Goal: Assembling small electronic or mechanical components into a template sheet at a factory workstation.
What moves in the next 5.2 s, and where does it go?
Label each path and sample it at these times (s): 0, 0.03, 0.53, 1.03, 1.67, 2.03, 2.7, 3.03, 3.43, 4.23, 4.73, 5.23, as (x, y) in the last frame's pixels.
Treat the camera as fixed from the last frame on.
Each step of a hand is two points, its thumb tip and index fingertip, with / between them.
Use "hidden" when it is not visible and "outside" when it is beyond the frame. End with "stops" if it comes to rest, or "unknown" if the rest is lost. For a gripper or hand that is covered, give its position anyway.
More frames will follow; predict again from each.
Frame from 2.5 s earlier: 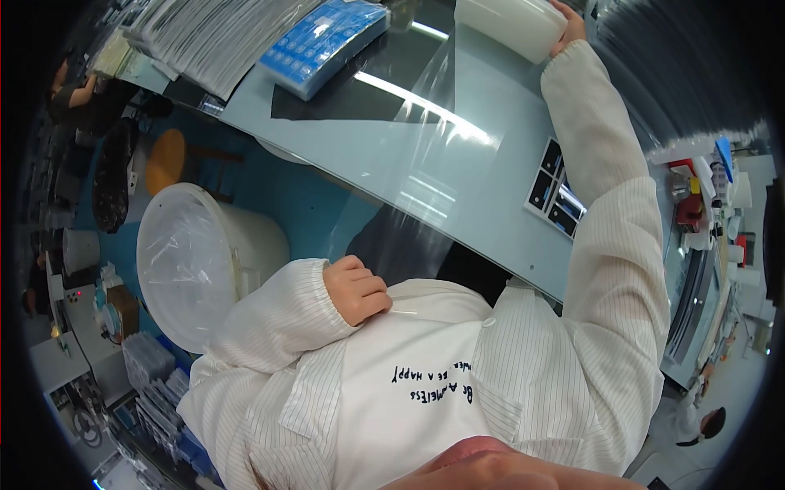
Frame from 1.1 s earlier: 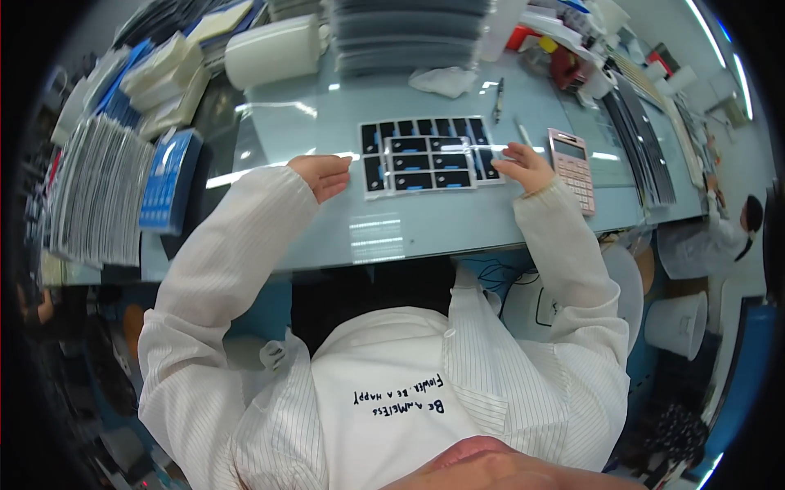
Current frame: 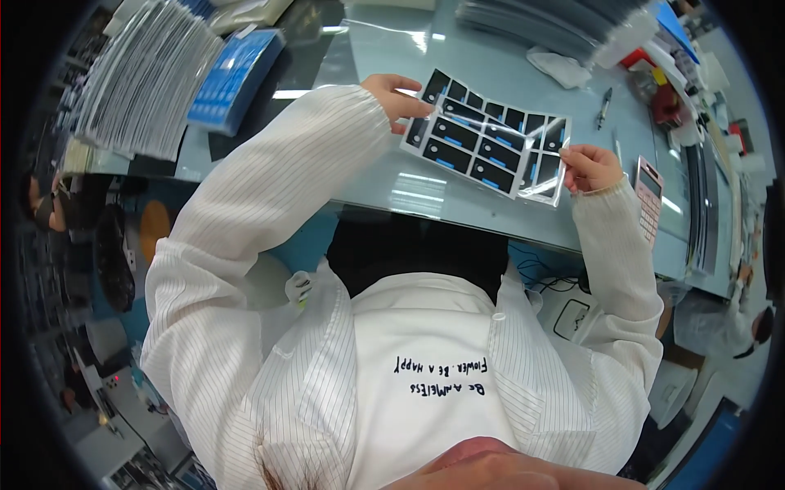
large sheet of black labels: (488, 135) (489, 135) (447, 125) (451, 149) (450, 152) (449, 153) (445, 151) (445, 152) (442, 155) (441, 153) (441, 152) (449, 152)
small sheet of six black labels: (477, 147) (477, 148) (433, 134) (447, 153) (444, 157) (442, 157) (436, 156) (433, 159) (431, 161) (437, 158) (437, 157) (438, 164)
length of clear plastic film: (386, 171) (386, 171) (386, 171) (386, 171) (386, 171) (386, 171) (386, 171) (386, 171) (386, 171) (386, 171) (386, 171) (456, 178)
left hand: (428, 109)/(416, 93) (428, 112)/(415, 95) (364, 104)/(354, 82) (392, 132)/(376, 114) (388, 136)/(376, 118) (383, 140)/(372, 119) (379, 140)/(369, 118) (375, 142)/(367, 118) (360, 144)/(355, 123) (411, 192)/(419, 168) (416, 182)/(418, 165) (396, 202)/(408, 168)
right hand: (561, 152)/(559, 156) (561, 151)/(559, 155) (549, 137)/(543, 139) (534, 153)/(532, 155) (530, 156)/(526, 155) (529, 157)/(526, 153) (523, 155)/(522, 152) (520, 157)/(523, 148) (523, 164)/(529, 145) (482, 196)/(454, 188) (461, 201)/(437, 188) (488, 194)/(485, 181)

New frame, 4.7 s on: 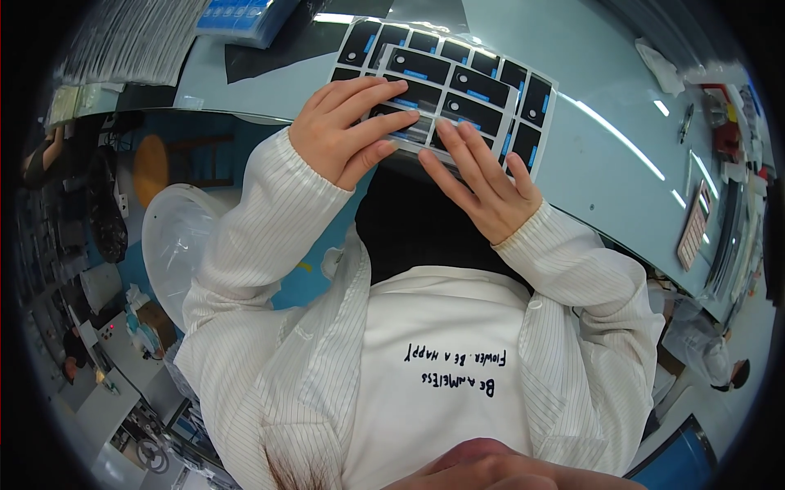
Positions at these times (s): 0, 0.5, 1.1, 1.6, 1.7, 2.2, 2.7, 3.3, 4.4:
large sheet of black labels: (442, 98) (453, 101) (453, 101) (453, 101) (453, 101) (453, 101) (453, 101) (393, 90) (375, 88)
small sheet of six black labels: (439, 103) (439, 113) (439, 113) (439, 113) (439, 113) (439, 113) (439, 113) (409, 105) (414, 64)
length of clear plastic film: (411, 165) (428, 176) (445, 126) (449, 116) (448, 117) (410, 122) (373, 208) (363, 163) (352, 151)
left hand: (394, 139)/(405, 113) (352, 171)/(389, 115) (390, 142)/(393, 112) (390, 109)/(379, 105) (386, 109)/(377, 103) (369, 187)/(381, 174) (257, 160)/(269, 173) (291, 135)/(296, 138) (255, 119)/(267, 127)
right hand: (460, 169)/(427, 150) (498, 176)/(497, 157) (512, 131)/(510, 122) (508, 131)/(511, 112) (506, 130)/(511, 113) (480, 119)/(486, 110) (433, 245)/(427, 233) (425, 196)/(414, 122) (496, 185)/(491, 140)

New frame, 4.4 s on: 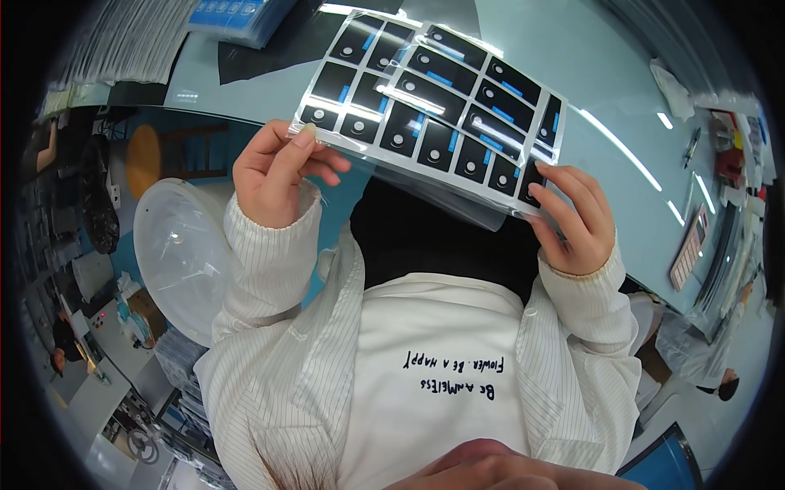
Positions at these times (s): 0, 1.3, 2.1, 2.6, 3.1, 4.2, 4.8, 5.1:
large sheet of black labels: (429, 110) (501, 132) (614, 202) (600, 208) (595, 207) (596, 207) (601, 209) (603, 210)
small sheet of six black labels: (472, 92) (517, 92) (583, 154) stops
length of clear plastic film: (417, 184) (536, 172) stops
slim silver utility knife: hidden hidden (702, 225) (702, 225) (702, 225) (634, 269) (588, 256) (584, 255)
left hand: (304, 135)/(316, 144) (266, 121)/(328, 143) (508, 260)/(507, 262) (545, 236)/(536, 235) (532, 234)/(526, 238) (541, 241)/(535, 241) (530, 234)/(528, 233) (531, 234)/(530, 233)
right hand: (534, 219)/(542, 184) (609, 200)/(600, 185) (600, 273)/(632, 234) (569, 295)/(589, 244) (692, 241)/(701, 233) (628, 268)/(633, 259) (582, 259)/(588, 252) (579, 258)/(585, 250)

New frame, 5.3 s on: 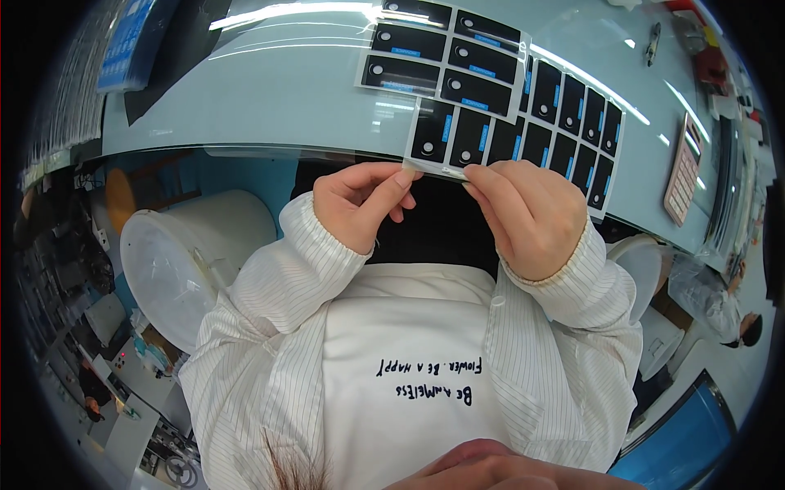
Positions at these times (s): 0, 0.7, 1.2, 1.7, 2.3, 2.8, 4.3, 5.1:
large sheet of black labels: (520, 120) (521, 118) (519, 121) (523, 122) (523, 122) (523, 122) (523, 122) (543, 155)
small sheet of six black labels: (445, 54) (445, 54) (445, 54) (445, 54) (445, 54) (445, 54) (445, 54) (476, 84)
slim silver utility knife: (455, 174) (446, 172) (455, 173) (459, 174) (521, 190) (567, 206) (503, 261) (654, 96)
left hand: (405, 173)/(413, 173) (405, 173)/(414, 176) (407, 176)/(410, 178) (406, 158)/(430, 139) (406, 154)/(427, 138) (409, 155)/(424, 140) (474, 248)/(516, 243) (457, 166)/(497, 149)
right hand: (483, 187)/(482, 172) (484, 194)/(473, 171) (497, 194)/(485, 171) (496, 195)/(486, 172) (552, 207)/(548, 189) (591, 220)/(591, 204) (495, 287)/(493, 250) (672, 233)/(696, 215)

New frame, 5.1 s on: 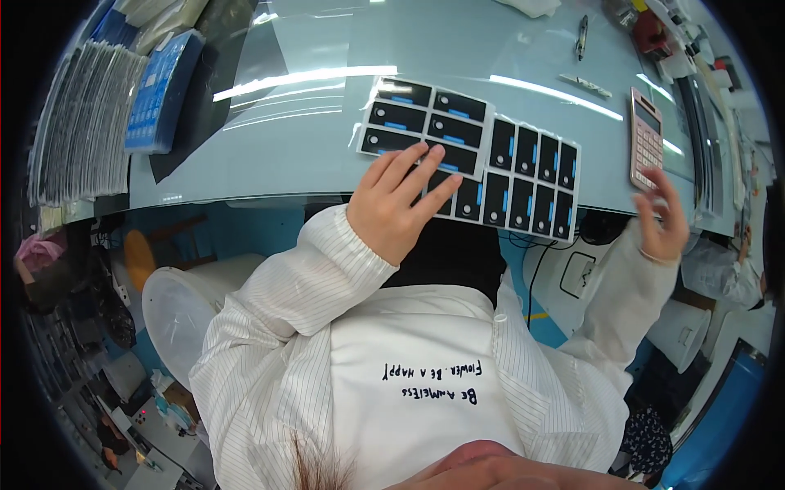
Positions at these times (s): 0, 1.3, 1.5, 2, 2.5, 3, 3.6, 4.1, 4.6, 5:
large sheet of black labels: (493, 169) (363, 83) (378, 44) (351, 54) (321, 108) (316, 131) (301, 135) (297, 144) (291, 147) (290, 149)
small sheet of six black labels: (424, 126) (358, 27) outside (337, 4) (301, 63) (293, 88) (287, 94) (285, 100) (296, 138) (288, 147)
left hand: (424, 195)/(450, 173) (241, 169)/(234, 147) (306, 224)/(294, 203) (296, 204)/(293, 191) (299, 224)/(288, 214) (228, 187)/(212, 167) (235, 187)/(218, 166) (242, 189)/(235, 170) (234, 191)/(215, 161) (238, 185)/(237, 161)
right hand: (641, 202)/(658, 175) (387, 27)/(367, 19) outside outside (319, 42)/(312, 38) (296, 77)/(301, 71) (291, 86)/(299, 80) (300, 85)/(306, 79) (309, 126)/(296, 93) (312, 128)/(306, 94)

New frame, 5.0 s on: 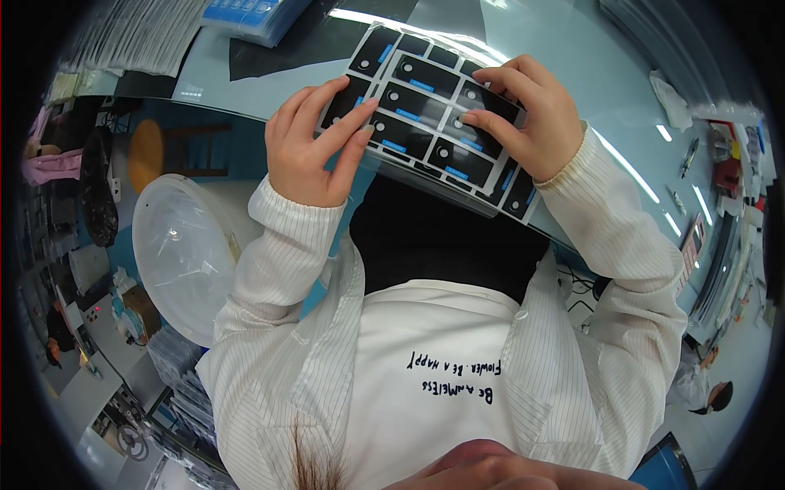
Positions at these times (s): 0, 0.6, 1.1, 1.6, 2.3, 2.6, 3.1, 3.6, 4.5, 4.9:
length of clear plastic film: (411, 186) (411, 186) (400, 181) (414, 229) (442, 161) (447, 151) (441, 125) (446, 118) (445, 125) (453, 123)
left hand: (359, 129)/(371, 102) (339, 125)/(340, 100) (295, 106)/(302, 85) (327, 126)/(384, 123) (339, 111)/(366, 98) (381, 95)/(408, 78) (378, 87)/(402, 82) (404, 72)/(402, 63) (404, 63)/(413, 40) (396, 50)/(417, 30)
right hand: (473, 115)/(483, 78) (480, 145)/(479, 95) (459, 219)/(427, 208) (492, 222)/(478, 210) (526, 193)/(523, 170) (535, 171)/(531, 153) (521, 111)/(516, 104) (520, 112)/(518, 104) (535, 113)/(542, 70) (467, 186)/(495, 89)

